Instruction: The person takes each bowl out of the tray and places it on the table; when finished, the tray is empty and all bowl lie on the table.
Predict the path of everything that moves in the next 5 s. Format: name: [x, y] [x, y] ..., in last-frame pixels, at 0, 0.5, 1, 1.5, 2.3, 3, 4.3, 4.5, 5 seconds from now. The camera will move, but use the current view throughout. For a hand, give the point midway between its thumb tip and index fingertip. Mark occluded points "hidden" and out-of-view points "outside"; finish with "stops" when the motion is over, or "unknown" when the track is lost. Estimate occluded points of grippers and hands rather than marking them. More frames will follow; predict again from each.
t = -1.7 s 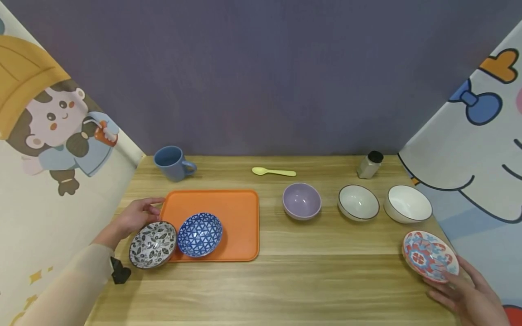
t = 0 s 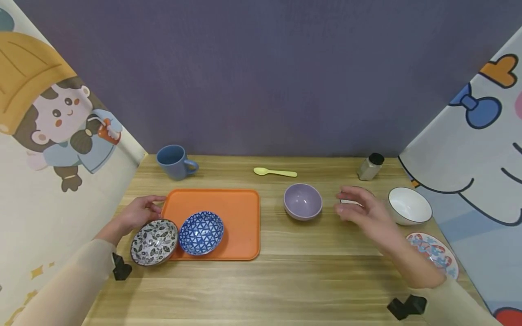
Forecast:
blue triangle-patterned bowl: [201, 233] [201, 233] [201, 233] [201, 233] [202, 234] [208, 235] [247, 221] [266, 219] [320, 223]
right hand: [343, 200] [267, 209] [232, 220] [218, 226] [216, 228] [222, 230] [266, 215] [285, 215] [341, 223]

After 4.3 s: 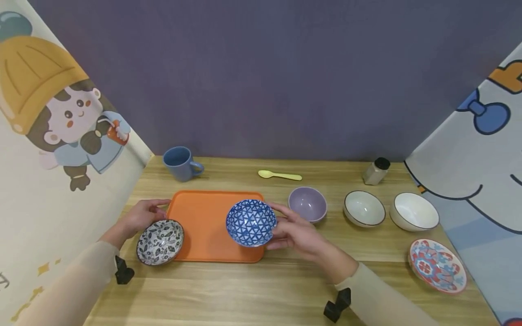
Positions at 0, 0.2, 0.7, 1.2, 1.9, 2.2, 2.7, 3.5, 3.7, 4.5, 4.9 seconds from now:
blue triangle-patterned bowl: [251, 223] [270, 221] [325, 227] [355, 246] [368, 256] [370, 258] stops
right hand: [271, 218] [290, 218] [346, 227] [381, 248] [394, 265] [396, 266] [395, 269] [405, 264] [404, 254] [272, 216] [220, 222]

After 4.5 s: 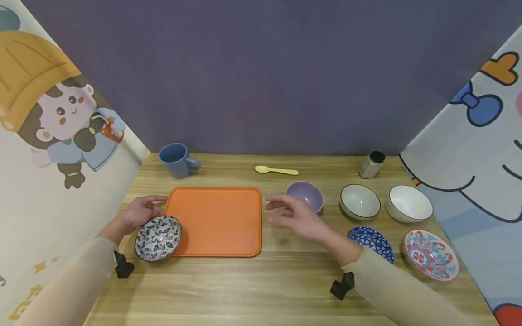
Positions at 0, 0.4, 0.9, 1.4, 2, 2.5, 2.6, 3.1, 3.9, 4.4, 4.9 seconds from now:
black and white leaf-patterned bowl: [158, 238] [158, 238] [158, 238] [158, 238] [158, 238] [159, 239] [160, 239] [171, 235] [212, 219] [258, 214] hidden
right hand: [269, 211] [217, 217] [189, 226] [181, 229] [174, 229] [173, 229] [174, 229] [186, 225] [230, 213] [277, 212] unknown

